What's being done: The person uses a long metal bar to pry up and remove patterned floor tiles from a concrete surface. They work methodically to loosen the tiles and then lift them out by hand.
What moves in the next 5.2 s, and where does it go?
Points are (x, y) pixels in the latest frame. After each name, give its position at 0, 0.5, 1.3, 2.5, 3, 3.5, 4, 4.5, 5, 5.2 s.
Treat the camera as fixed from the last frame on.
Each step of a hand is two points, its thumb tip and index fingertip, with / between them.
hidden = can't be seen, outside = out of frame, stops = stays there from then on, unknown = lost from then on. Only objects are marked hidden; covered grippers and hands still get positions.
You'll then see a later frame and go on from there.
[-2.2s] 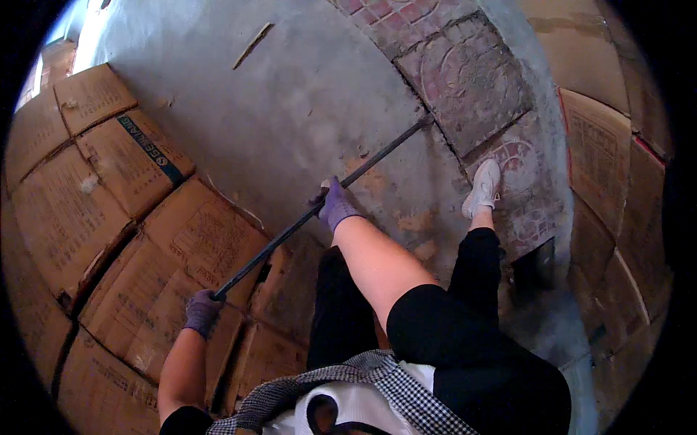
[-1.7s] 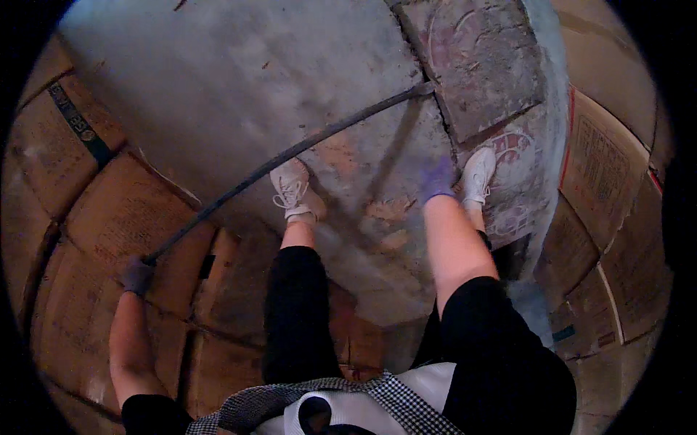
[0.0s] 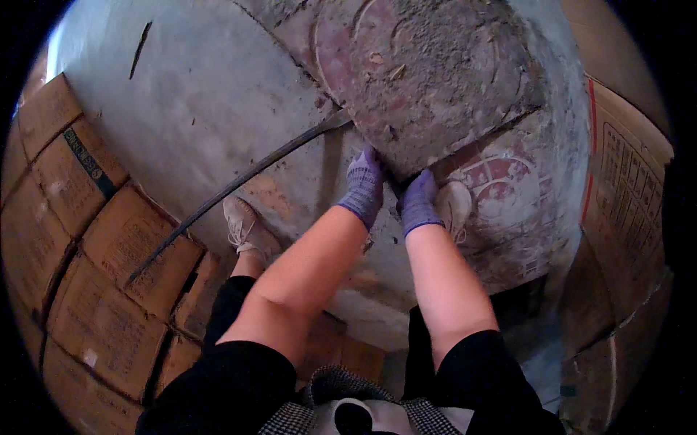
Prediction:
long metal pry bar: (223, 192) (225, 198) (225, 232) (170, 292) (190, 318) (224, 292) (239, 244) (265, 229) (260, 236) (266, 230)
dusty patterned floor tile: (419, 71) (415, 66) (415, 66) (415, 66) (415, 66) (415, 66) (415, 66) (427, 51) (424, 45) (432, 43)
left hand: (383, 152)/(383, 152) (220, 215)/(208, 211) (222, 250)/(212, 255) unknown
right hand: (426, 163)/(419, 159) (320, 164)/(329, 137) (243, 211)/(250, 197) (215, 202)/(229, 196) (241, 210)/(243, 200) (248, 237)/(248, 231) (265, 230)/(265, 216) (385, 168)/(375, 153) (370, 123)/(359, 111) (374, 115)/(362, 104)

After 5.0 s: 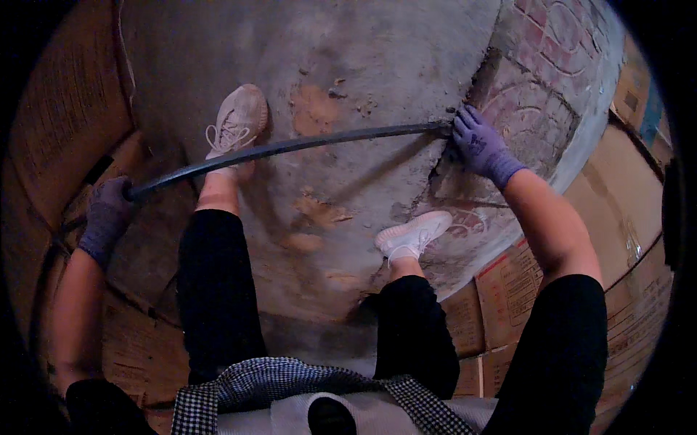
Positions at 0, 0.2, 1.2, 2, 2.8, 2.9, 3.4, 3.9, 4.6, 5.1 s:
long metal pry bar: (251, 153) (262, 149) (312, 196) (366, 242) hidden hidden hidden hidden hidden (173, 393)
left hand: (137, 195)/(132, 189) (139, 190)/(134, 184) (180, 206)/(174, 200) outside unknown
right hand: (459, 149)/(454, 130) (466, 147)/(460, 129) (441, 200)/(441, 191) (400, 152)/(402, 147) unknown

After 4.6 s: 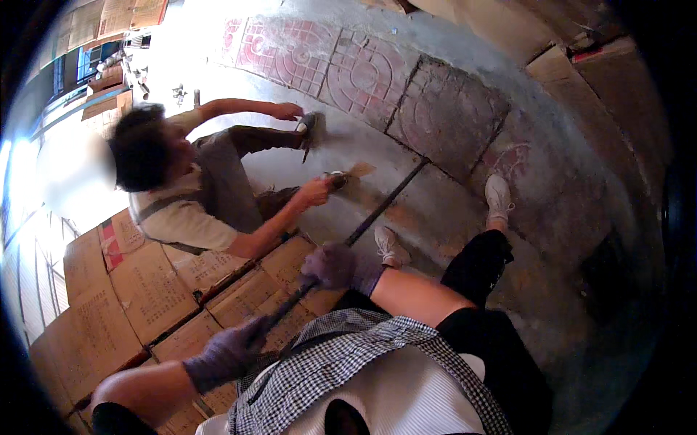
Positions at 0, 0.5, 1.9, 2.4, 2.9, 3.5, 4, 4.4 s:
long metal pry bar: (305, 287) (319, 300) (336, 266) (348, 261) (323, 276) (360, 255) (349, 260) (350, 261)
left hand: (262, 348)/(261, 330) (291, 364)/(288, 362) (313, 332)/(309, 336) (318, 328)/(316, 332) (279, 357)/(283, 354) (321, 338)/(315, 345) (316, 328)/(314, 330) (315, 329)/(314, 329)
right hand: (306, 281)/(307, 276) (348, 287)/(345, 283) (356, 247)/(358, 243) (368, 248)/(371, 244) (374, 243)/(375, 240) (381, 243)/(381, 242) stops

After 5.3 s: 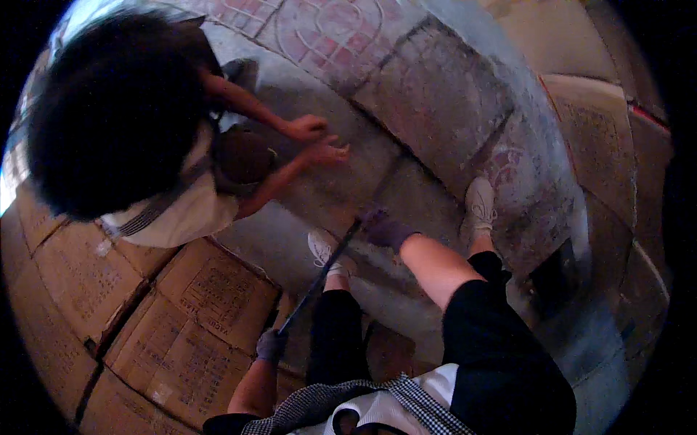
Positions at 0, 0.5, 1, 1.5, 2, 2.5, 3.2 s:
long metal pry bar: (332, 259) (323, 227) (354, 164) stops
dusty patterned floor tile: (436, 103) (438, 111) (443, 113) (438, 99) (440, 99) (450, 106) (430, 110)
left hand: (284, 333)/(278, 335) (290, 276)/(278, 278) (351, 242)/(340, 232) (404, 124)/(414, 129) (407, 125)/(413, 132) (442, 141)/(436, 143) (388, 182)/(375, 173)
right hand: (370, 225)/(367, 218) (442, 175)/(460, 162) (472, 163)/(462, 163) (472, 165)/(457, 163) (475, 152)/(460, 157) (474, 161)/(455, 159) (474, 166)/(459, 172)

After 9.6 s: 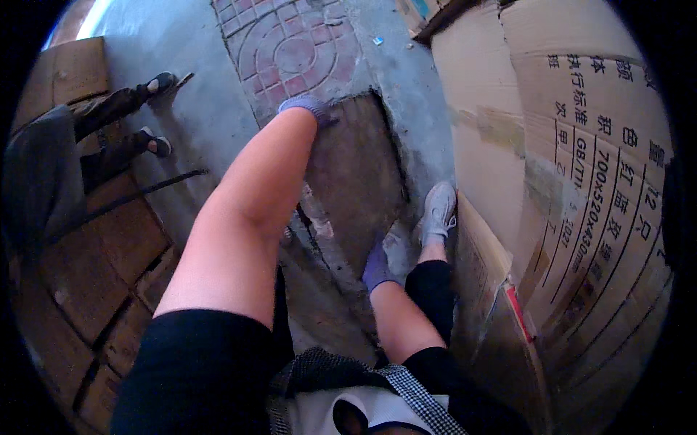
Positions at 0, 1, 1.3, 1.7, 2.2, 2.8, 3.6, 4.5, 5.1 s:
dusty patterned floor tile: (354, 185) (383, 199) (341, 188) (336, 181) (423, 169) (385, 185) (346, 186) (393, 216) (340, 177)
left hand: (333, 114)/(316, 110) (384, 115)/(351, 107) (327, 132)/(304, 125) (324, 125)/(304, 130) (422, 87)/(427, 79) (371, 86)/(382, 101) (333, 117)/(330, 114) (367, 111)/(350, 108) (317, 127)/(300, 121)
right hand: (379, 232)/(363, 232) (429, 213)/(411, 217) (375, 237)/(358, 244) (375, 232)/(359, 233) unknown

